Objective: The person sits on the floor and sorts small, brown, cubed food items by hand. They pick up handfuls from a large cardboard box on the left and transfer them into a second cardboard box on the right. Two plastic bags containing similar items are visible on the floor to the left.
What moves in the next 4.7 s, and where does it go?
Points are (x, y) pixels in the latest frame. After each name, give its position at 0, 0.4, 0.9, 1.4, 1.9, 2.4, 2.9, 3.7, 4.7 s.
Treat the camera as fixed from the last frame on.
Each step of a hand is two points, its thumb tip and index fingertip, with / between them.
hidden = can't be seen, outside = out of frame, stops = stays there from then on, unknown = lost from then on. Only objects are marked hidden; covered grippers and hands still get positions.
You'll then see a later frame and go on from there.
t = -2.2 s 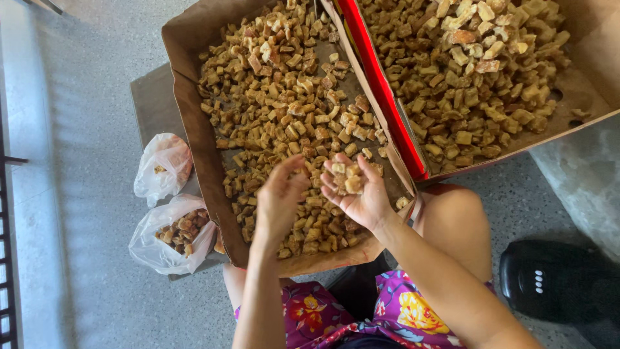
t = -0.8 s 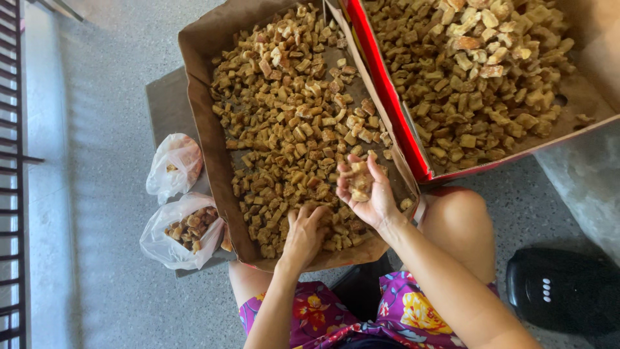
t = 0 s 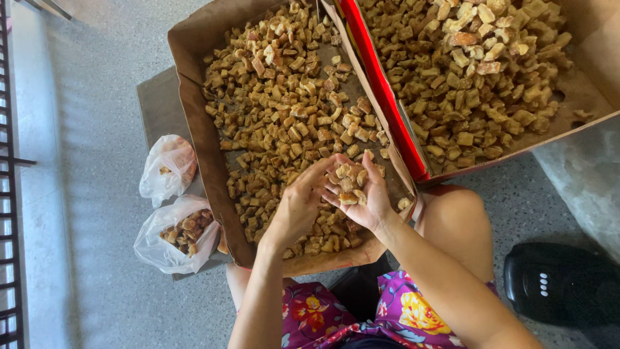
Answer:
left hand: (315, 188)/(331, 158) (315, 185)/(311, 152) (308, 200)/(300, 182) (333, 235)/(322, 204) (307, 203)/(318, 183) (326, 193)/(342, 154) (313, 175)/(320, 158) (334, 165)/(335, 139) (317, 185)/(318, 169)
right hand: (370, 153)/(339, 155) (370, 152)/(338, 155) (380, 153)/(353, 153) (378, 154)/(351, 156) (376, 152)/(346, 154) (371, 154)/(338, 161) (370, 153)/(339, 156) (370, 156)/(337, 159) (364, 157)/(334, 158)

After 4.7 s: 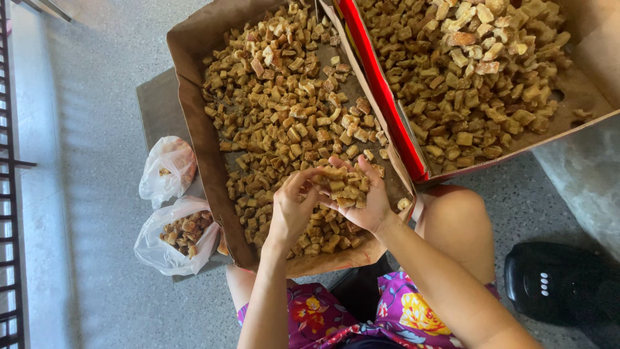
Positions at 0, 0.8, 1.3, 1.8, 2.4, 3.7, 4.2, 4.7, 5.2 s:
large handful of brown food cubes: (347, 187) (345, 193) (340, 200) (341, 198) (350, 197) hidden hidden hidden hidden
left hand: (316, 185)/(316, 169) (303, 180)/(312, 179) (326, 176)/(324, 179) (328, 174)/(329, 175) (342, 170)/(337, 169) (304, 192)/(314, 185) (310, 192)/(319, 186) (325, 193)/(324, 186) (322, 187)/(326, 184)
right hand: (362, 157)/(333, 158) (352, 164)/(331, 171) (337, 175)/(329, 184) (340, 175)/(333, 181) (351, 171)/(342, 175) outside (332, 195)/(327, 181) (332, 198)/(325, 178) (334, 198)/(328, 182)

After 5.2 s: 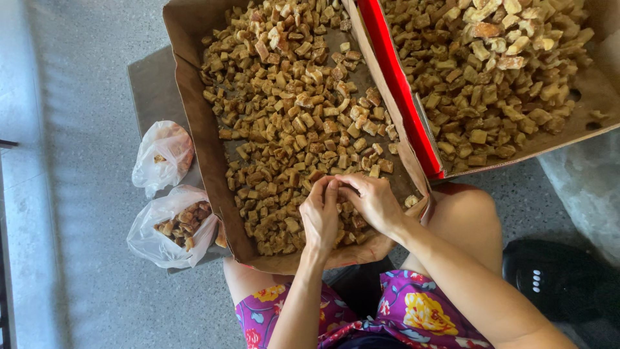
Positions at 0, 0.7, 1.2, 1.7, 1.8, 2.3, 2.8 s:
small handful of brown food cubes: hidden hidden (351, 167) (364, 177) (365, 175) (367, 174) (354, 182)
left hand: (332, 180)/(334, 177) (314, 176)/(328, 173) (315, 177)/(321, 172) (259, 171)/(259, 162) (255, 170)/(247, 162) (283, 190)/(264, 168) (301, 189)/(299, 172)
right hand: (343, 192)/(337, 176) (337, 194)/(337, 185) (369, 156)/(351, 159) (367, 155)/(359, 160) (370, 150)/(360, 159) (370, 149)/(361, 157) (358, 160)/(347, 162)

